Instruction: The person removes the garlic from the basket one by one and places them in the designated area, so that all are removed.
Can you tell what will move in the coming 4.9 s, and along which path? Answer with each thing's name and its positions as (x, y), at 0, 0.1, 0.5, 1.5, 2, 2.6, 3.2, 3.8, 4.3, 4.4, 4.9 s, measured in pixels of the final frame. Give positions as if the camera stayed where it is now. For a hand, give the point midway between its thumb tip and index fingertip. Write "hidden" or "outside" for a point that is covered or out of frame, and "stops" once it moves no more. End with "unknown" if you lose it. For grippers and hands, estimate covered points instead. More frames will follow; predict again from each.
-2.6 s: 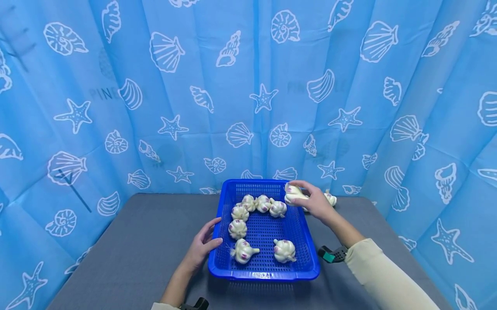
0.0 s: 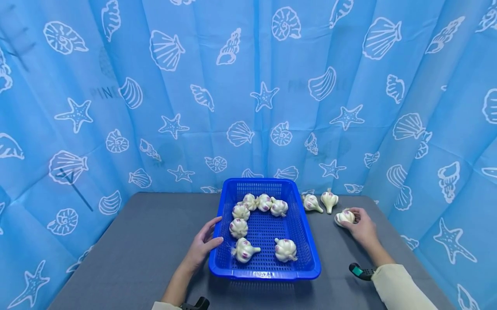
white garlic bulb: (345, 218) (346, 218) (346, 216) (343, 215) (346, 211) (348, 208) (350, 203) stops
right hand: (352, 217) (353, 217) (355, 216) (346, 212) (348, 214) (352, 214) (347, 214) (344, 216) (339, 203) (337, 201) (329, 193)

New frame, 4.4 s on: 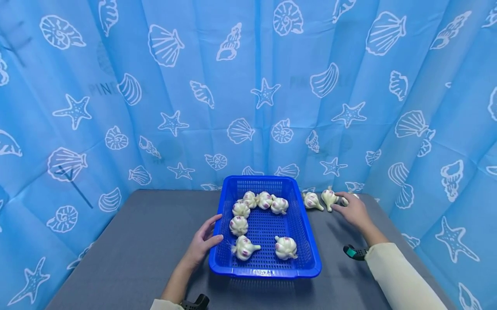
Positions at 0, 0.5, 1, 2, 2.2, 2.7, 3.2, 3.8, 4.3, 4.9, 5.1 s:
right hand: (338, 200) (330, 191) (316, 187) (295, 186) (289, 188) (275, 194) (262, 203) (254, 218) (248, 234) (244, 243) (244, 245)

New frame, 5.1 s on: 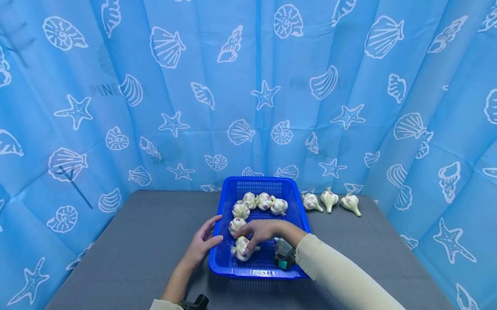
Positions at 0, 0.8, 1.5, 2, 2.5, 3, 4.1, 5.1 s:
white garlic bulb: (244, 249) (244, 250) (244, 255) (246, 258) (249, 259) (252, 257) (265, 228) (300, 192)
right hand: (244, 245) (248, 244) (246, 252) (247, 256) (252, 260) (253, 257) (266, 227) (306, 188)

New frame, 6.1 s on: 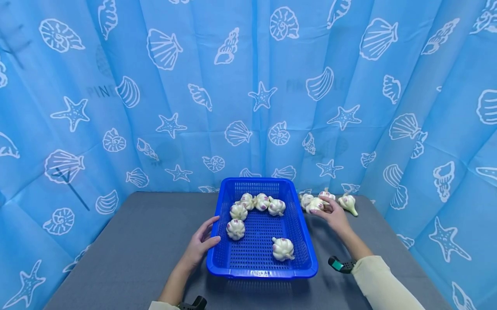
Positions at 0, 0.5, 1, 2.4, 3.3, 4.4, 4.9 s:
white garlic bulb: (315, 206) (315, 214) (313, 216) stops
white garlic bulb: (283, 249) (283, 249) (283, 249) (283, 249) (283, 249) (282, 250) (275, 242)
right hand: (321, 203) (321, 211) (319, 214) (319, 203) (290, 193) (264, 236) (260, 227)

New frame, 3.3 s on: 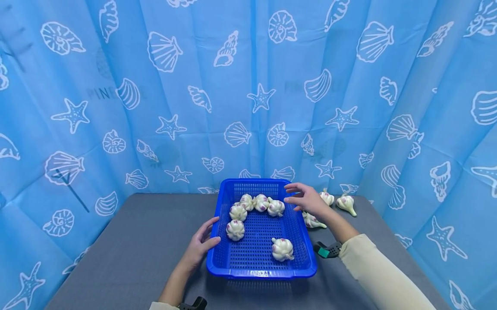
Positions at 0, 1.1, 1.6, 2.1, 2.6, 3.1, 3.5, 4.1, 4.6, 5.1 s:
white garlic bulb: (282, 250) (281, 250) (275, 242) (265, 234) (262, 230) (260, 230) (260, 230) (259, 228) (260, 225) (267, 215)
right hand: (289, 194) (264, 236) (259, 227) (254, 221) (259, 214) (261, 223) (260, 229) (260, 228) (259, 224) (268, 214)

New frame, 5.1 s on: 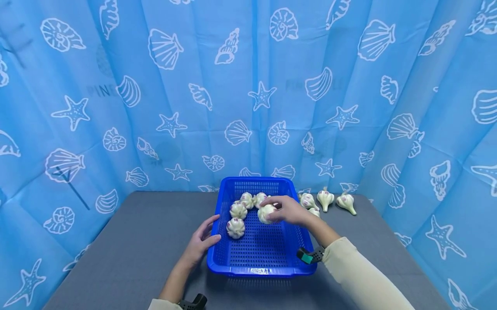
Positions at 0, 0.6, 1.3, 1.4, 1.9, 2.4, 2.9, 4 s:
white garlic bulb: (268, 214) (292, 199) (311, 201) (314, 201) (324, 202) (330, 207) (332, 212) (330, 214)
right hand: (268, 212) (294, 195) (314, 196) (317, 196) (328, 198) (336, 204) (337, 209) (335, 212)

